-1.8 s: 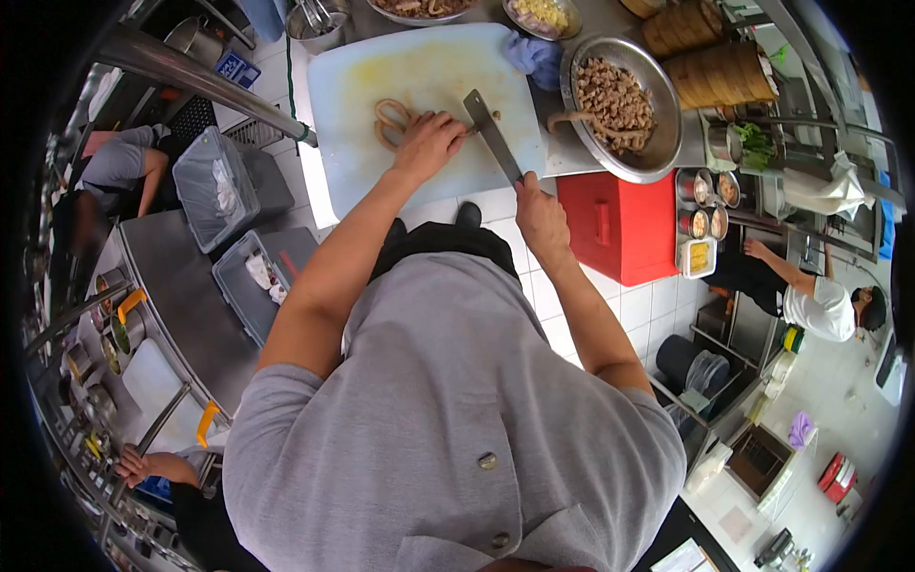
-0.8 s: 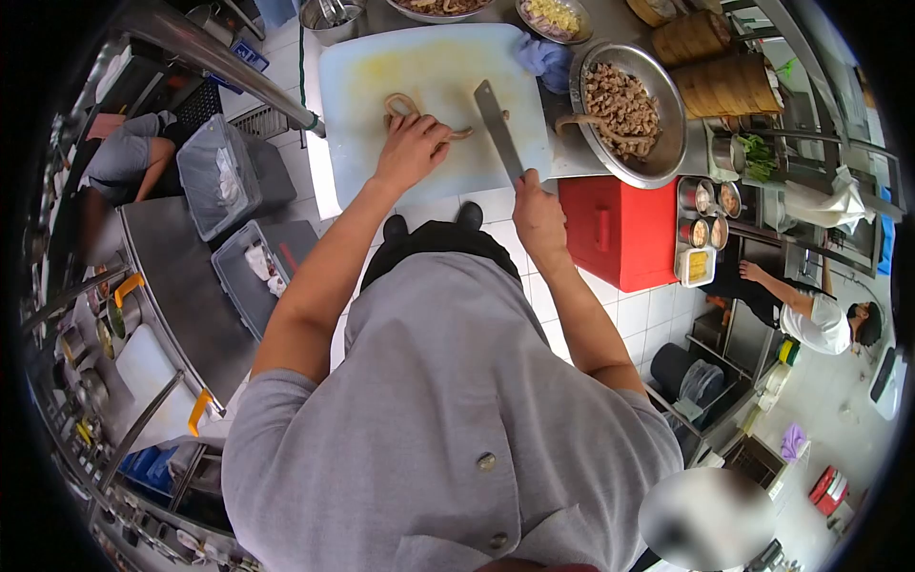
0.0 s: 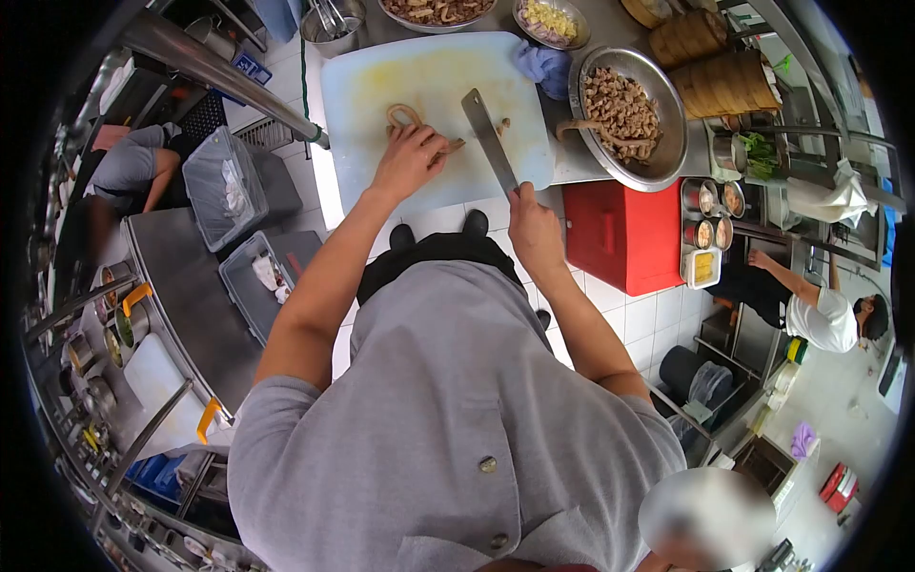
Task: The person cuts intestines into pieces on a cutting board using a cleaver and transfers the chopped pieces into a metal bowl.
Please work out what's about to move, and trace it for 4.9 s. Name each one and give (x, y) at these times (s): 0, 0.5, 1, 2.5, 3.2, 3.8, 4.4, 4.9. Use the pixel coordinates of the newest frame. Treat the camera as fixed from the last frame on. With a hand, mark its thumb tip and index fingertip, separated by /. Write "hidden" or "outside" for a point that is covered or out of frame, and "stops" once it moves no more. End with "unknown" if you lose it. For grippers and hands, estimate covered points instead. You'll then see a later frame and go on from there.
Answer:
steel cleaver: (489, 140) (470, 152) (520, 137) (488, 129) (476, 133) (459, 144) (474, 143) (493, 140)
long cooked intestine: (405, 116) (405, 118) (410, 125) (421, 124) (417, 122) (416, 121) (412, 122) (394, 117)
left hand: (441, 158)/(442, 148) (436, 157)/(438, 148) (468, 139)/(469, 133) (427, 144)/(431, 138) (423, 145)/(430, 134) (420, 146)/(420, 124) (408, 133)/(404, 118) (375, 151)/(376, 134)
right hand: (511, 196)/(521, 198) (500, 202)/(512, 206) (538, 183)/(545, 184) (509, 184)/(521, 188) (498, 189)/(511, 191) (480, 199)/(493, 199) (486, 193)/(500, 190) (508, 187)/(516, 186)

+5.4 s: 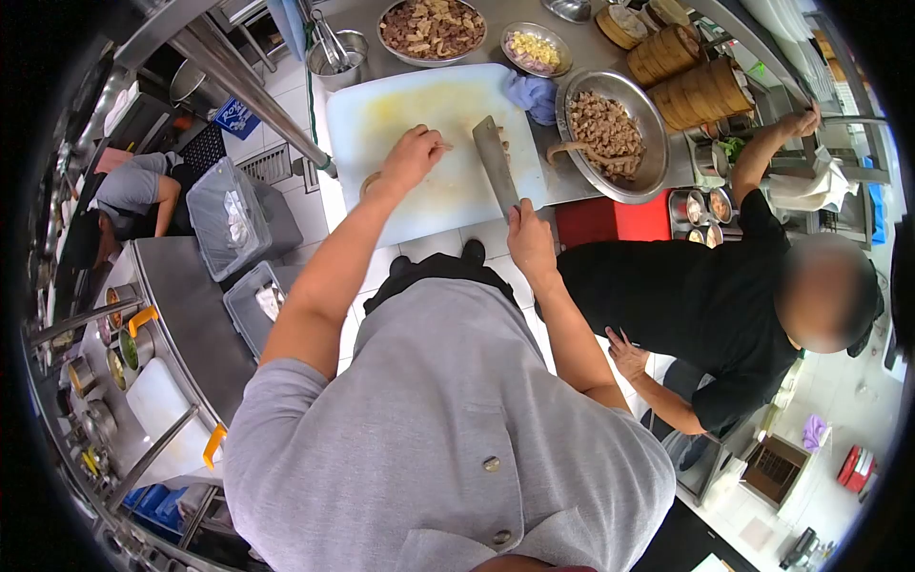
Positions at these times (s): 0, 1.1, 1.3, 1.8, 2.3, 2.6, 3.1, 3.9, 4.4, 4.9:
steel cleaver: (496, 163) (473, 160) (459, 165) (455, 167) (448, 160) (447, 165) (428, 164) (412, 178) (412, 177) (404, 171)
long cooked intestine: (407, 143) (414, 171) (410, 172) (396, 174) (389, 174) (388, 173) (383, 175) (375, 180) (373, 184) (370, 188)
left hand: (439, 153)/(439, 149) (405, 183)/(406, 169) (395, 188)/(395, 171) (379, 211)/(371, 187) (376, 217)/(370, 198) (377, 223)/(373, 206) (375, 221)/(372, 204) (373, 224)/(370, 207) stops
right hand: (511, 209)/(519, 210) (494, 209)/(504, 211) (486, 212)/(496, 213) (479, 209)/(490, 212) (468, 215)/(480, 216) (466, 214)/(477, 214) (453, 218)/(465, 218) (445, 223)/(457, 223) stops

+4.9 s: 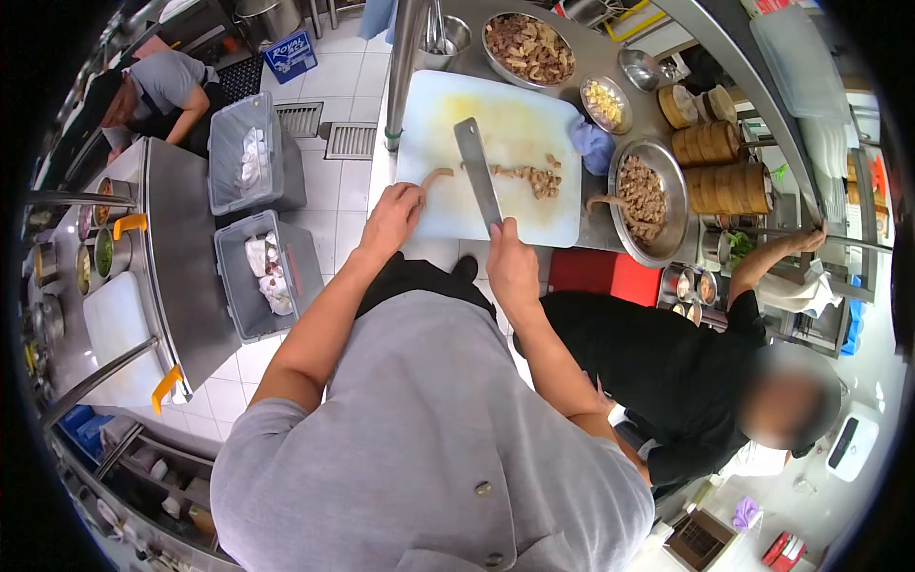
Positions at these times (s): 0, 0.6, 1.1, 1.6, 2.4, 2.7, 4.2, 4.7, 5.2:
steel cleaver: (478, 172) (460, 187) (463, 186) (458, 181) (487, 196) (539, 196) (570, 183) (580, 214) (543, 196)
long cooked intestine: (433, 174) (428, 177) (424, 182) (421, 183) (427, 181) (477, 168) hidden hidden hidden
pile of chopped intestine pieces: (536, 179) (536, 179) (536, 179) (536, 179) (535, 179) (548, 166) (581, 182) (581, 182) (586, 160)
left hand: (418, 210)/(423, 194) (415, 203)/(419, 192) (410, 200)/(415, 190) (409, 195)/(412, 191) (422, 189)/(425, 182) (469, 175)/(478, 171) (508, 177)/(514, 167) (548, 157)/(552, 133) (536, 192)/(528, 140)
right hand: (495, 230)/(503, 235) (479, 234)/(488, 236) (478, 238)/(488, 240) (479, 239)/(490, 242) (504, 239)/(512, 243) (546, 240)/(550, 247) (567, 227)/(571, 231) (578, 248)/(571, 259) (539, 231)/(530, 241)

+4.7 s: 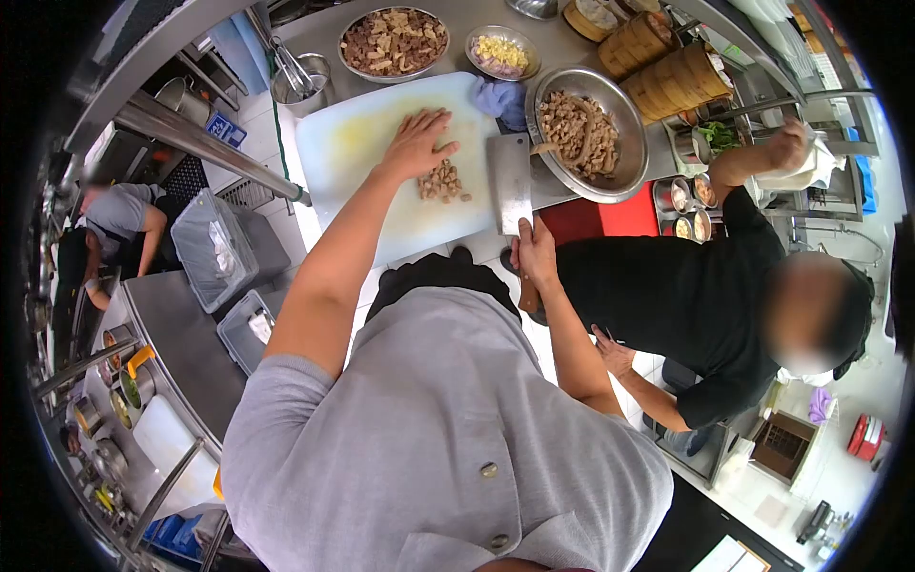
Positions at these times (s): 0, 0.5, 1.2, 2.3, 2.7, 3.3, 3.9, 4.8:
steel cleaver: (510, 182) (464, 181) (511, 115) (642, 169) (609, 172) (499, 199) (499, 196) (459, 177)
long cooked intestine: (586, 140) (586, 140) (586, 140) (578, 109) (572, 80) (407, 170) (375, 207) (356, 221)
pile of chopped intestine pieces: (440, 180) (440, 148) (547, 92) hidden hidden hidden hidden hidden
left hand: (452, 140)/(446, 114) (451, 182)/(418, 136) (522, 106)/(510, 87) (632, 97)/(625, 108) (605, 74)/(592, 76) (361, 206)/(348, 206) (442, 164)/(440, 154) (418, 190)/(416, 187)
right hand: (521, 218)/(520, 232) (472, 218)/(470, 231) (504, 166)/(501, 177) (633, 202)/(630, 205) (599, 212)/(594, 219) (511, 244)/(513, 257) (510, 247)/(517, 244) (487, 223)/(496, 224)

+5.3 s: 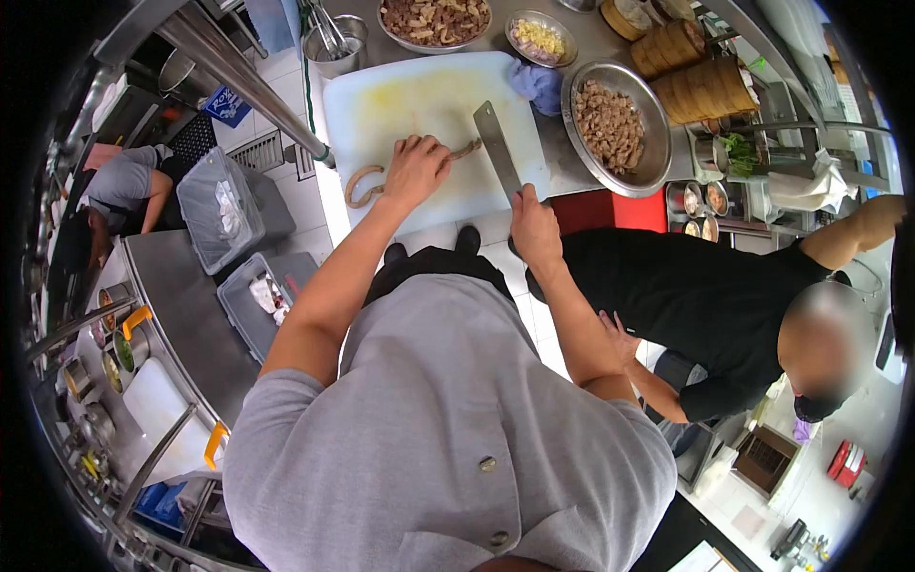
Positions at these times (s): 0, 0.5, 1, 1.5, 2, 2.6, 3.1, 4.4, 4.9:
steel cleaver: (497, 149) (495, 151) (492, 146) (472, 163) (469, 155) (461, 145) (451, 151) (452, 138) (442, 155)
long cooked intestine: (377, 187) (374, 190) (368, 192) (365, 181) (363, 182) (370, 174) (371, 173) (369, 171) (363, 174)
left hand: (447, 162)/(444, 157) (441, 162)/(440, 157) (436, 160)/(435, 157) (431, 158)/(430, 153) (423, 163)/(425, 152) (420, 171)/(421, 155) (423, 183)/(421, 166) (409, 186)/(412, 174) (404, 186)/(405, 175)
right hand: (514, 199)/(523, 201) (515, 197)/(523, 200) (509, 197)/(518, 200) (495, 209)/(507, 212) (487, 206)/(497, 208) (478, 200)/(490, 200) (474, 195)/(485, 195) (472, 188)/(485, 190) (468, 197)/(482, 198)

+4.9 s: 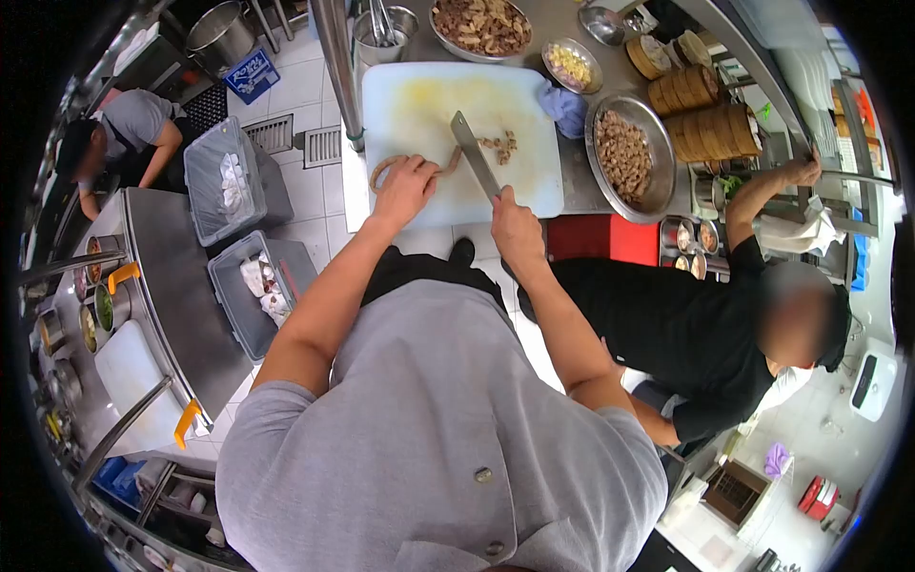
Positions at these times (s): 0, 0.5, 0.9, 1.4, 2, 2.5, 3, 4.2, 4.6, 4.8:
steel cleaver: (475, 156) (475, 159) (469, 170) (470, 162) (472, 167) (451, 190) (498, 167) (480, 169) (478, 166) (464, 180)
long cooked intestine: (393, 162) (418, 174) (427, 175) (424, 177) (413, 177) (409, 172) (404, 161) (435, 172) stops
left hand: (432, 180)/(435, 170) (425, 181)/(426, 171) (424, 186)/(425, 178) (419, 183)/(421, 173) (412, 190)/(413, 179) (407, 190)/(408, 179) (453, 174)/(454, 165) (429, 182)/(431, 177) (426, 182)/(426, 178) (422, 179)/(424, 172)
right hand: (494, 200)/(506, 203) (497, 211)/(506, 213) (493, 213)/(503, 216) (493, 215)/(503, 217) (490, 220)/(502, 222) (476, 235)/(488, 234) (512, 215)/(521, 217) (495, 218)/(506, 222) (493, 221)/(503, 224) (488, 227)/(499, 229)

